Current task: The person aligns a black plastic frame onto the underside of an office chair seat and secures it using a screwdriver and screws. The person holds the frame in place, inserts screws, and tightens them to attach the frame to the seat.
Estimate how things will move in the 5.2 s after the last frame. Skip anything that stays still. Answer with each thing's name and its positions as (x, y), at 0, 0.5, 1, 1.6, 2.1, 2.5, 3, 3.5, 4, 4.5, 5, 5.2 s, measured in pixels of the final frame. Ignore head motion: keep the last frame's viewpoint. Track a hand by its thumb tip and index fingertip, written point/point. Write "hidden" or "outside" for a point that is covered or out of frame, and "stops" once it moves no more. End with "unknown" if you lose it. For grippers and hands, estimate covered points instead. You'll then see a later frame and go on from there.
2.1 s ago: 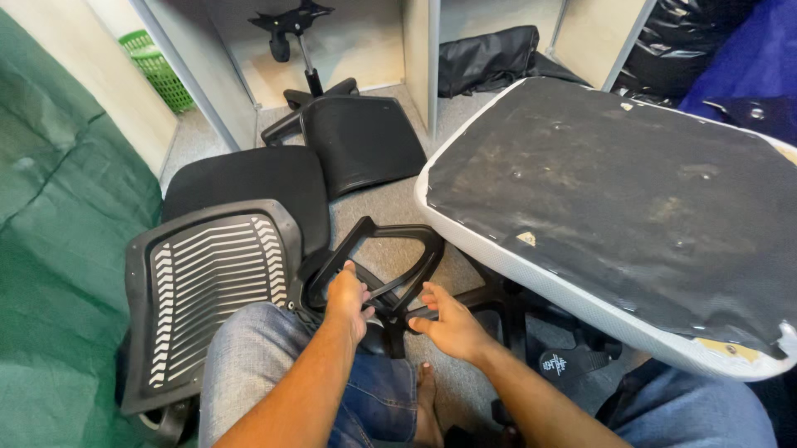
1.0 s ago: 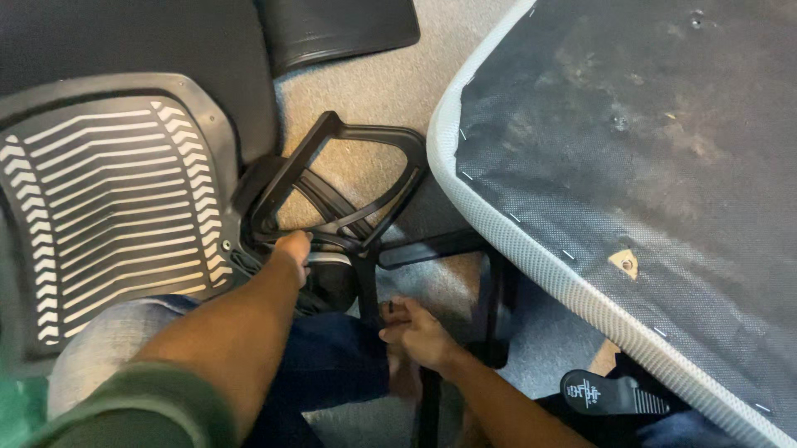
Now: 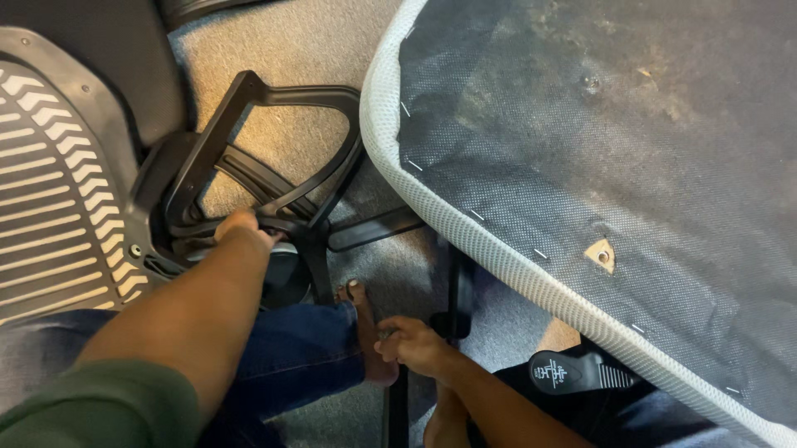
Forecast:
black plastic armrest frame: (261, 162) (261, 157) (296, 157) (434, 287) (471, 321) (527, 326) (511, 307) (526, 308) (519, 304) (517, 295) stops
left hand: (244, 211)/(243, 219) (274, 186)/(261, 196) (278, 170)/(227, 168) (447, 272)/(400, 255) (522, 349)/(494, 298) (396, 255)/(405, 253) (420, 237)/(429, 242) (420, 243)/(434, 253) (413, 237)/(434, 254) (418, 249)/(439, 257) (421, 247)/(434, 259) (423, 240)/(437, 251)
right hand: (380, 347)/(384, 328) (389, 348)/(391, 331) (423, 347)/(415, 327) (403, 263)/(410, 216) (496, 295)/(518, 254) (624, 327)/(649, 279) (629, 337)/(666, 292) (640, 318)/(677, 291) (646, 317)/(673, 295) (643, 317)/(673, 293) (644, 314)/(679, 295) (645, 311)/(683, 293)

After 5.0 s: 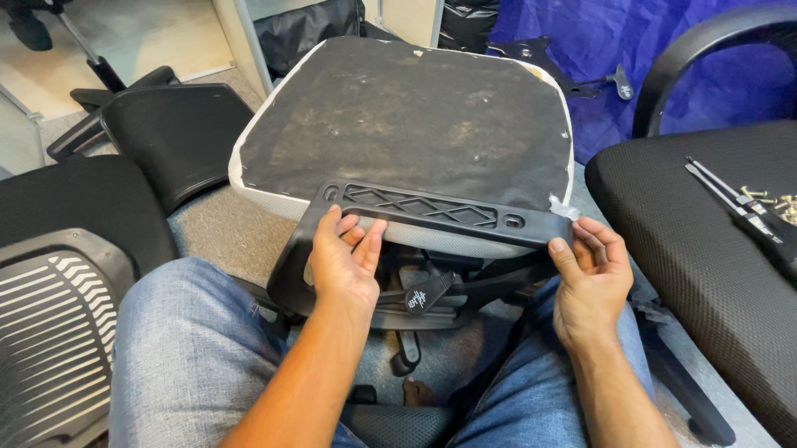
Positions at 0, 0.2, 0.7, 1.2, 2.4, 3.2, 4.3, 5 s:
black plastic armrest frame: (421, 234) (420, 231) (423, 224) (423, 225) (424, 224) (423, 225) (442, 219) (461, 194)
left hand: (332, 207)/(350, 219) (335, 201)/(352, 211) (340, 191)/(354, 205) (330, 208)/(340, 233) (327, 246)/(295, 222) (314, 233)/(288, 226) (299, 209)/(269, 203) (322, 183)/(291, 176)
right hand: (553, 246)/(582, 223) (554, 242)/(585, 221) (556, 240)/(582, 220) (556, 239)/(576, 221) (555, 241)/(577, 223) (542, 245)/(576, 220) (604, 246)/(627, 218) (651, 199)/(640, 189)

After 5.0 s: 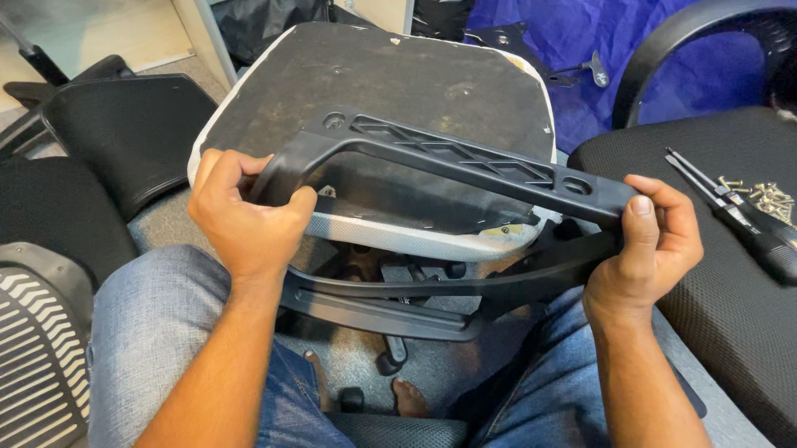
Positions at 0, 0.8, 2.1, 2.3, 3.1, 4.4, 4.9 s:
black plastic armrest frame: (448, 193) (437, 219) (415, 231) (418, 229) (417, 231) (419, 225) (413, 224)
left hand: (300, 182)/(266, 174) (306, 209)/(274, 199) (313, 237)/(288, 225) (314, 239)/(288, 228) (316, 243)/(285, 228) (283, 182)/(249, 196) (254, 179)/(270, 190)
right hand: (640, 198)/(627, 187) (605, 217)/(599, 210) (571, 218)/(556, 226) (570, 211)/(559, 219) (562, 215)/(553, 222) (542, 209)/(539, 198) (536, 208)/(534, 199)

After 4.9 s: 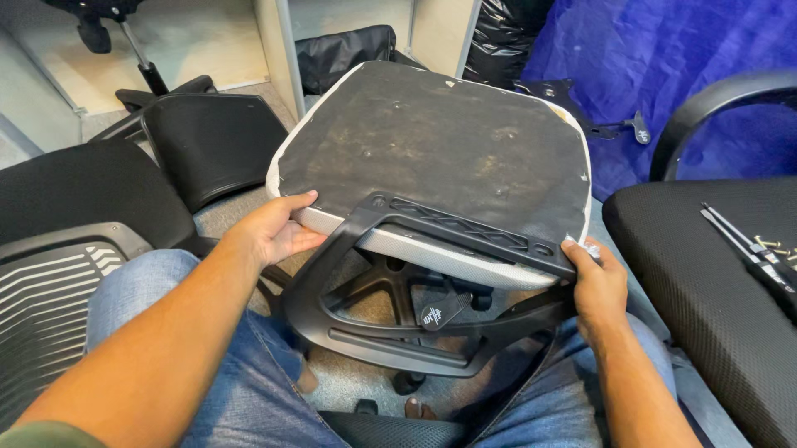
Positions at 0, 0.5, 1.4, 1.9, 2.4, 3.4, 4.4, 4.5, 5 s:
black plastic armrest frame: (448, 249) (448, 249) (451, 248) (449, 245) (449, 247) (446, 239) (451, 241) (447, 245) (435, 263)
chair seat with black underside and white edge: (436, 164) (439, 164) (441, 166) (436, 164) (428, 164) (433, 161) (433, 157) (429, 157) (417, 175)
left hand: (313, 194)/(324, 205) (317, 191)/(327, 204) (322, 198)/(330, 210) (325, 195)/(331, 208) (352, 205)/(344, 219) (364, 212)/(312, 221) (369, 205)/(328, 220) (357, 209)/(299, 228) (392, 248)/(388, 269)
right hand: (568, 245)/(566, 237) (570, 242)/(569, 238) (569, 242)/(561, 239) (571, 244)/(561, 243) (572, 242)/(566, 242) (552, 224)/(564, 238) (558, 221)/(583, 191) (560, 228)/(583, 199) (545, 242)/(569, 212)

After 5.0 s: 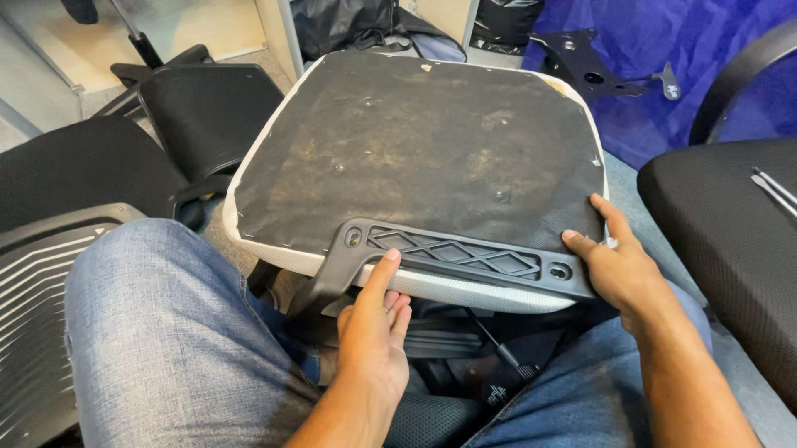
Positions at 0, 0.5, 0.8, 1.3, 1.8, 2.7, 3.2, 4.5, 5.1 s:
black plastic armrest frame: (442, 265) (440, 259) (438, 247) (453, 257) (459, 267) (468, 261) stops
left hand: (391, 258)/(391, 273) (429, 234)/(425, 247) (427, 224)/(425, 237) (448, 240)/(402, 252) (459, 253)/(417, 274) (464, 282)/(445, 264) (465, 281)/(449, 267) (463, 277)/(443, 265) (463, 275)/(448, 269)
right hand: (567, 238)/(596, 199) (560, 238)/(596, 204) (563, 315)/(568, 235) (582, 300)/(576, 224) (596, 308)/(588, 227) (605, 296)/(563, 219) (617, 291)/(562, 217) (609, 286)/(565, 206) (608, 286)/(572, 204)

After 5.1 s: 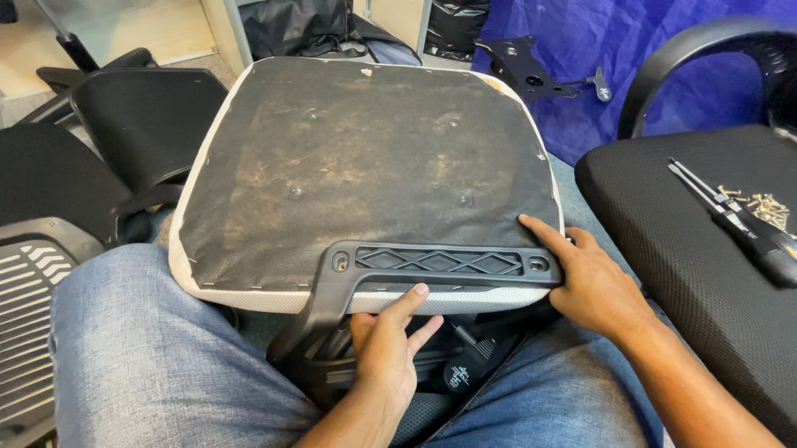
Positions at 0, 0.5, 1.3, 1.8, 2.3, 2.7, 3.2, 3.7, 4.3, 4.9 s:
black plastic armrest frame: (427, 268) (428, 268) (427, 268) (424, 266) (409, 269) (401, 269) (403, 275) stops
left hand: (422, 290)/(408, 283) (421, 293)/(404, 282) (418, 290)/(401, 279) (414, 285)/(398, 284) (512, 321)/(524, 245) (498, 320)/(516, 249) (530, 309)/(521, 258) stops
right hand: (558, 290)/(523, 213) (562, 293)/(519, 214) (559, 296)/(517, 219) (556, 296)/(516, 217) (549, 302)/(514, 221) (547, 307)/(511, 222) (616, 253)/(631, 205) outside (780, 276)/(771, 236) (719, 244)/(765, 223)

